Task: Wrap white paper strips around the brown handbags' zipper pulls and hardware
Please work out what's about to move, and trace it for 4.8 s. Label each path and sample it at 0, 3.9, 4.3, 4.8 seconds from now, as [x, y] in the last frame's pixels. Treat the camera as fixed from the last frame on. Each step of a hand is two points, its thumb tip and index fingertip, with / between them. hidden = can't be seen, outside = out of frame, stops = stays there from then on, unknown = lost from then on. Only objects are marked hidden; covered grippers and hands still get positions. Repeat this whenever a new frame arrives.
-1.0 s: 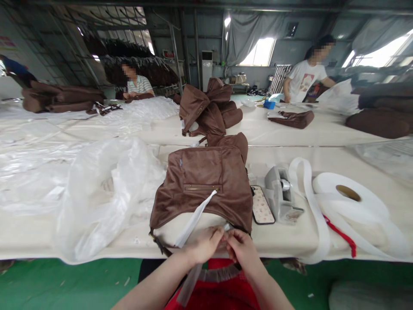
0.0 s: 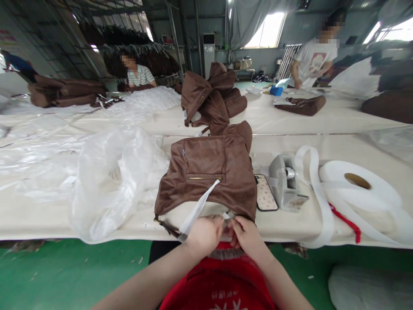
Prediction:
brown handbag: [208, 175] [203, 175] [183, 180] [185, 180]
left hand: [222, 223]/[222, 229] [123, 192]/[126, 189] [195, 191]/[193, 175] [193, 193]/[192, 178]
right hand: [230, 220]/[229, 230] [219, 198]/[220, 192] [239, 177]/[237, 179] [250, 164]/[249, 165]

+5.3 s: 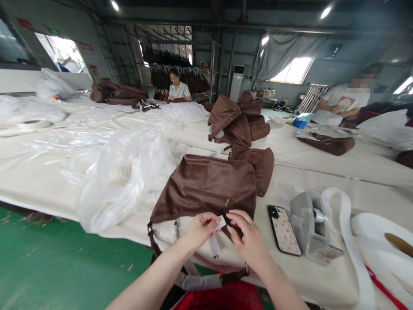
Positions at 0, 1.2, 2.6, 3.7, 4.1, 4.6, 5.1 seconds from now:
brown handbag: [208, 191] [214, 206] [217, 208] stops
left hand: [221, 217]/[220, 226] [226, 216]/[225, 222] stops
right hand: [231, 229]/[225, 220] [242, 220]/[240, 223] [229, 220]/[228, 226] [230, 220]/[228, 228] [229, 220]/[226, 225] [229, 219]/[226, 224] [228, 219]/[228, 227]

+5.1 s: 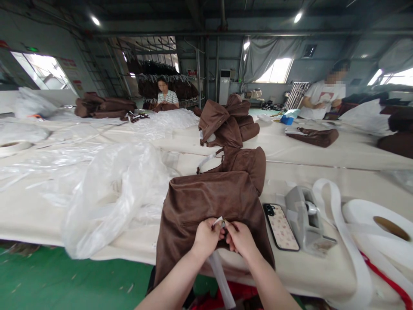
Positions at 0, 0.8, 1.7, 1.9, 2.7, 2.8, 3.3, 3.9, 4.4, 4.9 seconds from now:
piece of clear tape: hidden hidden hidden hidden hidden hidden [320, 230] [338, 258] [223, 226] [222, 228]
left hand: [220, 223]/[225, 228] [220, 226]/[224, 224] [216, 224]/[223, 220] [217, 228]/[225, 223] [219, 226]/[221, 231] [219, 226]/[220, 230] [220, 225]/[221, 224] [220, 226]/[221, 222] [218, 230]/[219, 221] [220, 230]/[224, 228]
right hand: [224, 224]/[226, 232] [228, 218]/[224, 222] [223, 220]/[223, 228] [222, 221]/[224, 229] [250, 229]/[246, 226] [299, 232]/[295, 225] [330, 234]/[325, 234] [338, 257]/[338, 261] [223, 225]/[224, 232] [224, 230]/[223, 233]

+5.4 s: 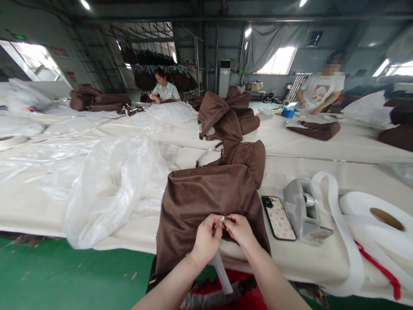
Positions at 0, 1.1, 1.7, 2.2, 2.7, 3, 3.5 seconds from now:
small white paper strip: [221, 220] [222, 220] [233, 217] hidden hidden hidden hidden
left hand: [219, 225]/[224, 223] [218, 231]/[225, 225] [227, 207]/[229, 208] [228, 210]/[229, 211] [227, 208]/[227, 205] [227, 211]/[230, 197] [215, 226]/[211, 196]
right hand: [222, 220]/[225, 226] [225, 221]/[225, 227] [236, 218]/[233, 222] [235, 210]/[233, 217] [236, 216]/[233, 219] [236, 219]/[232, 221] [226, 217]/[224, 218]

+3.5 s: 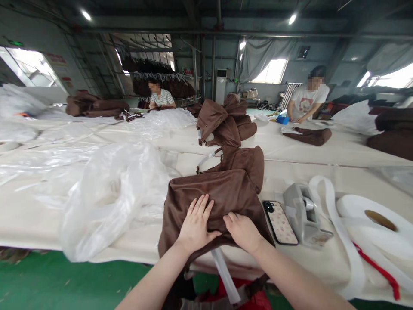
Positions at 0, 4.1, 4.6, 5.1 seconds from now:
brown handbag: [245, 162] [221, 210] [211, 224] [215, 236]
right hand: [229, 222]/[227, 224] [247, 201]/[242, 192] [208, 267]/[208, 266] [239, 258]/[238, 256]

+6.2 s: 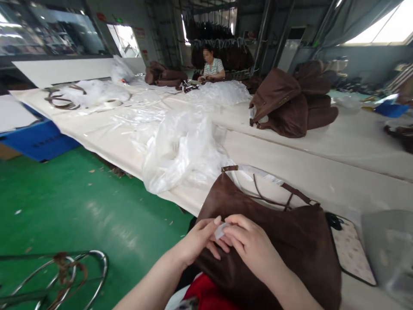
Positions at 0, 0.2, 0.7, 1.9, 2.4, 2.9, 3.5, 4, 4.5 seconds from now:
brown handbag: [271, 250] [271, 250] [264, 244] stops
small white paper strip: [221, 230] [214, 229] [215, 225] [231, 226] [232, 227] [232, 227] [230, 226] stops
left hand: [223, 218]/[231, 234] [218, 223]/[219, 232] [215, 221]/[216, 232] [228, 224]/[229, 234] [235, 228]/[237, 236] [238, 225]/[233, 232] [233, 227]/[234, 233] [230, 227]/[234, 232] [234, 225]/[232, 225]
right hand: [231, 233]/[222, 236] [230, 230]/[222, 228] [233, 227]/[231, 222] [240, 231]/[241, 240] [240, 235]/[235, 239] [245, 236]/[238, 234] [239, 224]/[236, 227] [239, 224]/[234, 226] [244, 235]/[235, 226]

